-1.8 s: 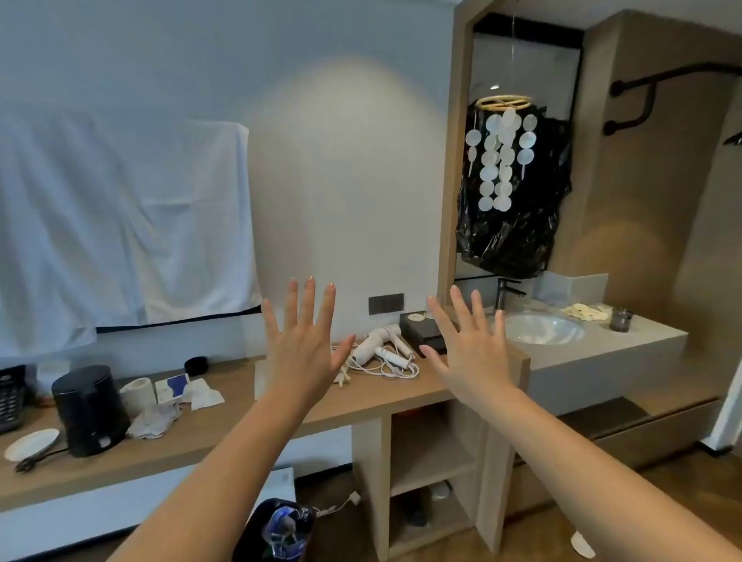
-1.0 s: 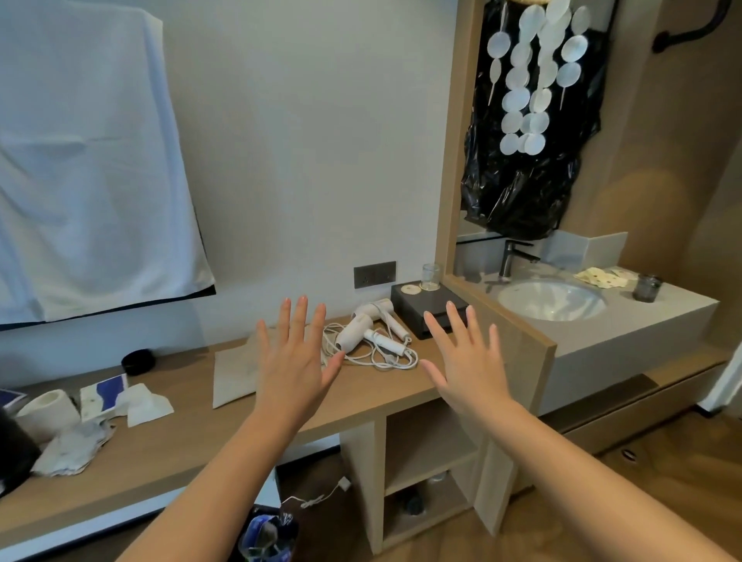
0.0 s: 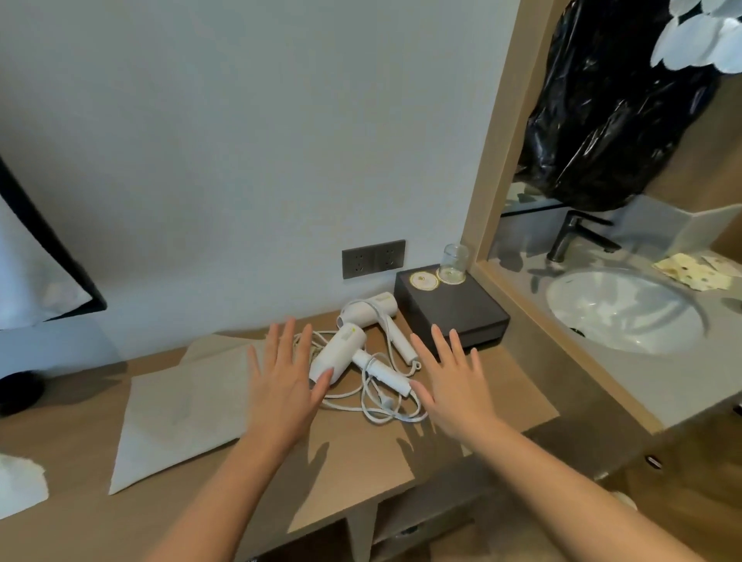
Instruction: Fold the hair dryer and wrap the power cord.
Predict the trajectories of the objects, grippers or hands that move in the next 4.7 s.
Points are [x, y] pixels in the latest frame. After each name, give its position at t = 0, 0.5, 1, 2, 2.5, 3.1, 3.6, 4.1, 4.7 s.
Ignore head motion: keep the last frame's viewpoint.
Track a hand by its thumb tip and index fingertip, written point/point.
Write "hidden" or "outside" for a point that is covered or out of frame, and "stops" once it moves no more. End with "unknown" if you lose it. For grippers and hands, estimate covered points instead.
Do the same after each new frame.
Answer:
white folding hair dryer with cord: [343, 353] [343, 353] [347, 347] [324, 318] [274, 280] [289, 263] [292, 261] [300, 283] [301, 283]
left hand: [329, 367]/[304, 338] [339, 360]/[323, 347] [345, 356]/[330, 333] [335, 326]/[309, 311] [291, 289]/[258, 280] [301, 266]/[280, 262] [299, 248]/[296, 255] [307, 268]/[305, 279] [300, 252]/[305, 270]
right hand: [411, 375]/[416, 329] [395, 375]/[399, 340] [388, 380]/[385, 352] [390, 343]/[386, 348] [415, 352]/[413, 358] [345, 291]/[348, 288] [342, 271]/[350, 275] [350, 283]/[356, 291] [340, 281]/[342, 295]

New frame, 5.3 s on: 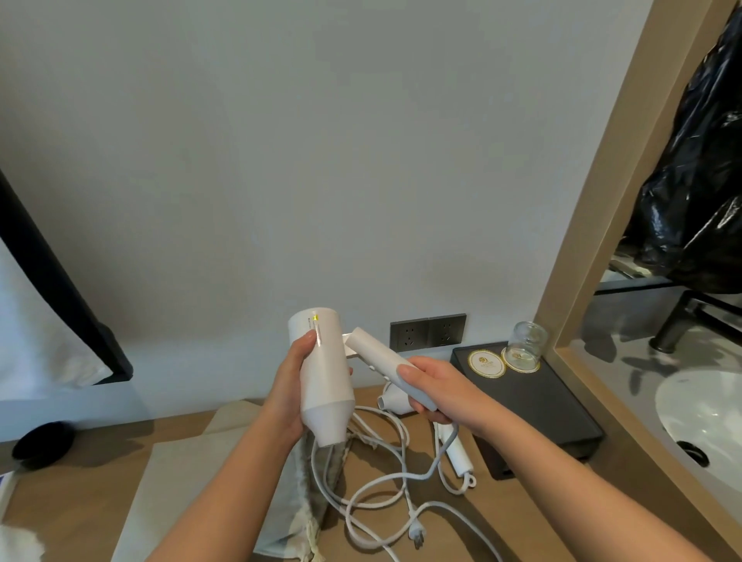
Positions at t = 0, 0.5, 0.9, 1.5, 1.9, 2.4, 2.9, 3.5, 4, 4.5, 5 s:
white folding hair dryer with cord: [332, 367] [331, 370] [346, 369] [360, 354] [378, 304] [411, 296] [403, 345] [408, 391] [399, 441] [403, 459] [389, 436]
left hand: [320, 336]/[342, 350] [316, 337]/[335, 350] [326, 334]/[341, 344] [304, 339]/[344, 340] [380, 390]/[416, 411] [389, 411]/[401, 456] [369, 417]/[352, 446] [355, 351]/[346, 353] [416, 348]/[384, 320] [405, 343]/[387, 342] [389, 325]/[393, 325]
right hand: [397, 365]/[388, 373] [395, 360]/[391, 368] [387, 367]/[380, 391] [401, 355]/[393, 370] [419, 317]/[405, 340] [449, 314]/[425, 328] [443, 334]/[435, 346] [438, 386]/[440, 379] [422, 444]/[430, 419] [437, 468]/[435, 429] [427, 456]/[397, 372]

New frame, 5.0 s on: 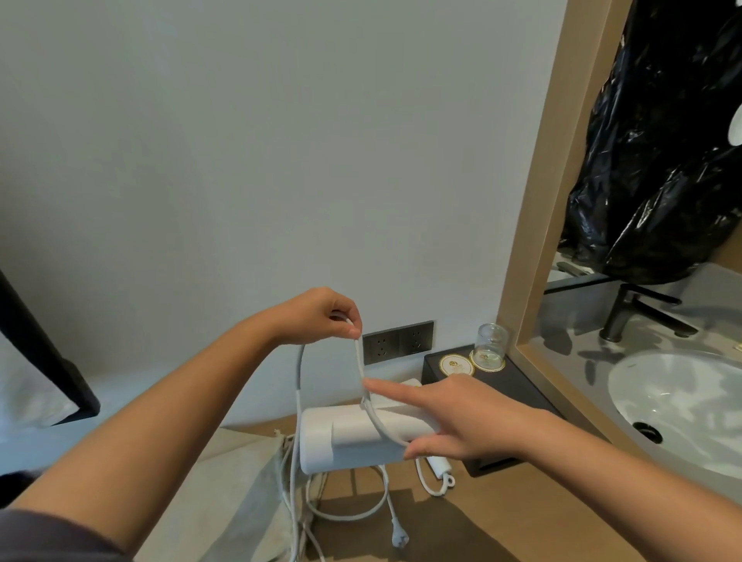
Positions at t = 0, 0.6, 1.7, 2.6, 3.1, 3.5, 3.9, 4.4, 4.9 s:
white folding hair dryer with cord: [362, 436] [372, 410] [375, 291] [389, 331] [387, 376] [397, 374] [391, 395] [365, 427] [354, 447]
left hand: [357, 333]/[360, 333] [355, 325]/[364, 325] [399, 385]/[410, 396] [356, 387]/[353, 408] [342, 374]/[345, 396] [336, 360]/[337, 377] [356, 367]/[349, 367] [370, 356]/[335, 339] [361, 337]/[345, 331]
right hand: [398, 450]/[364, 374] [402, 416]/[387, 371] [417, 278]/[406, 291] [405, 337]/[413, 303] [400, 382]/[404, 346] [405, 377]/[414, 344] [399, 393]/[407, 359] [387, 433]/[376, 378] [390, 453]/[351, 399]

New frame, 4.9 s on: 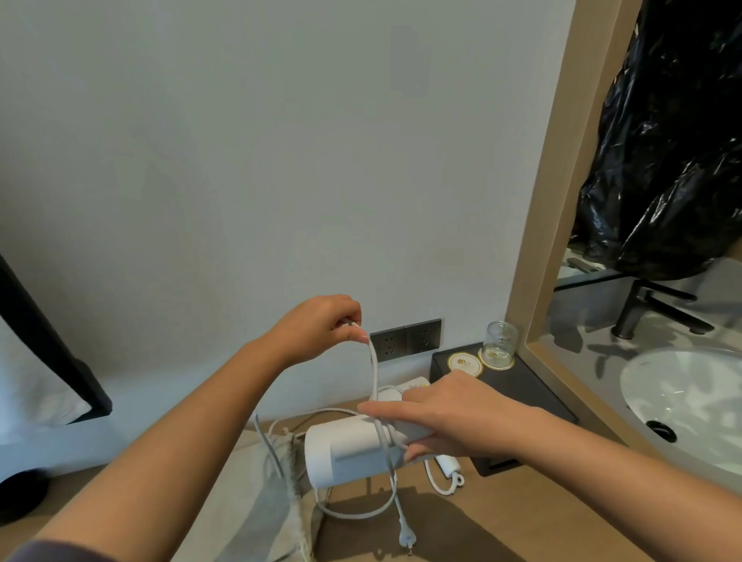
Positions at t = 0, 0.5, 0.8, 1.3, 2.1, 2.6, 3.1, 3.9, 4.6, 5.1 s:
white folding hair dryer with cord: [363, 447] [378, 420] [377, 398] [373, 385] [376, 266] [374, 236] [381, 240] [408, 293] [393, 352] [380, 424]
left hand: [368, 336]/[352, 330] [365, 329]/[366, 305] [349, 370]/[352, 351] [356, 408]/[355, 353] [379, 376]/[365, 330] [432, 371]/[425, 331] [437, 359]/[451, 356] [320, 333]/[304, 359] [369, 333]/[353, 348] [368, 336]/[347, 326]
right hand: [399, 454]/[359, 399] [401, 428]/[384, 378] [399, 402]/[387, 360] [393, 387]/[380, 340] [415, 253]/[415, 283] [416, 234]/[412, 252] [421, 239]/[413, 261] [436, 286]/[439, 293] [398, 344]/[399, 312] [399, 418]/[378, 359]

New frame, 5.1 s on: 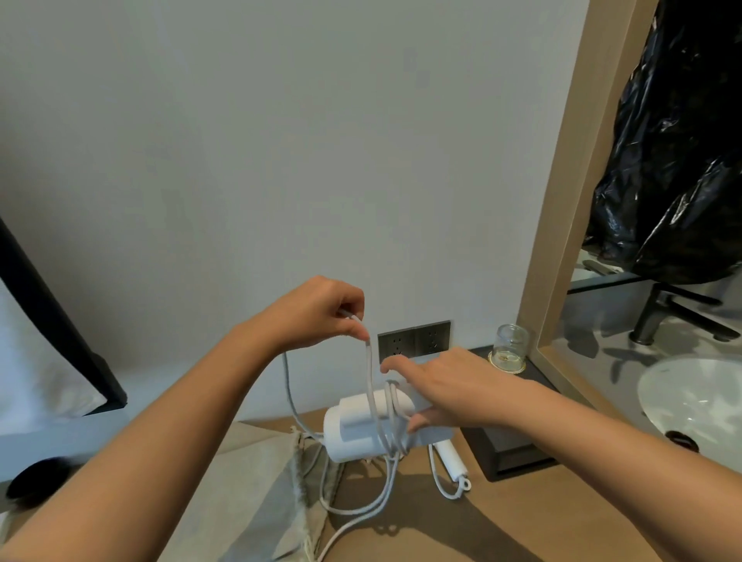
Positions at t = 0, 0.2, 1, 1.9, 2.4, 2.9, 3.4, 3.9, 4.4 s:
white folding hair dryer with cord: [381, 424] [377, 433] [380, 433] [365, 399] [382, 388] [373, 314] [349, 262] [349, 247] [384, 284]
left hand: [372, 337]/[350, 326] [369, 326]/[353, 318] [360, 328]/[366, 311] [346, 394]/[330, 354] [286, 392]/[306, 364] [285, 424]/[305, 431] [300, 444]/[305, 426] [354, 386]/[347, 404] [315, 351]/[307, 377]
right hand: [401, 420]/[382, 360] [402, 429]/[360, 361] [402, 431]/[380, 381] [385, 401]/[369, 352] [401, 381]/[390, 346] [396, 303]/[396, 287] [375, 252]/[379, 262] [377, 231]/[383, 237] [404, 274]/[407, 257]

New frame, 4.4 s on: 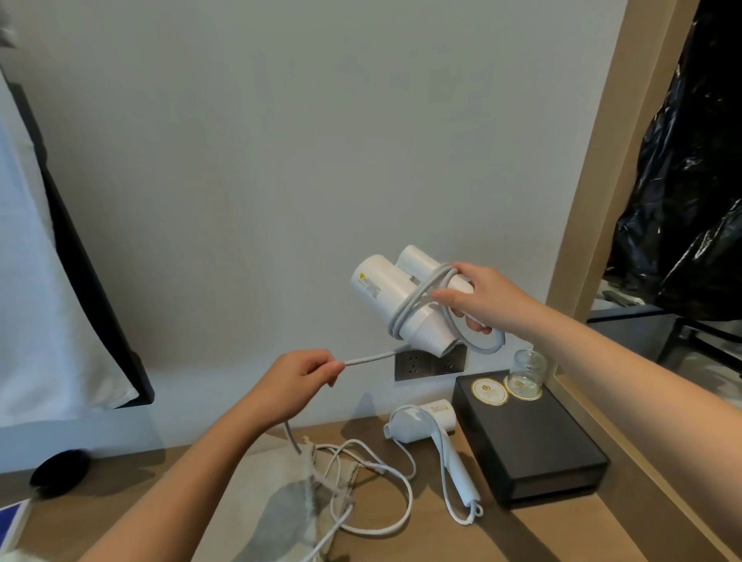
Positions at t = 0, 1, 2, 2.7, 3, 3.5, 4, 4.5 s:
white folding hair dryer with cord: [410, 300] [386, 424] [396, 351] [376, 276] [396, 259] [425, 274] [389, 386] [370, 424]
left hand: [341, 360]/[332, 384] [383, 365]/[362, 349] [333, 315]/[332, 334] [386, 347]/[367, 317] [380, 343]/[393, 345] [372, 344]/[364, 369] [382, 337]/[367, 343] [369, 336]/[357, 343]
right hand: [430, 291]/[433, 276] [405, 426]/[387, 361] [412, 344]/[405, 300] [409, 249]/[410, 264] [428, 233]/[426, 249] [444, 264]/[451, 246] [397, 384]/[385, 337] [391, 433]/[376, 331]

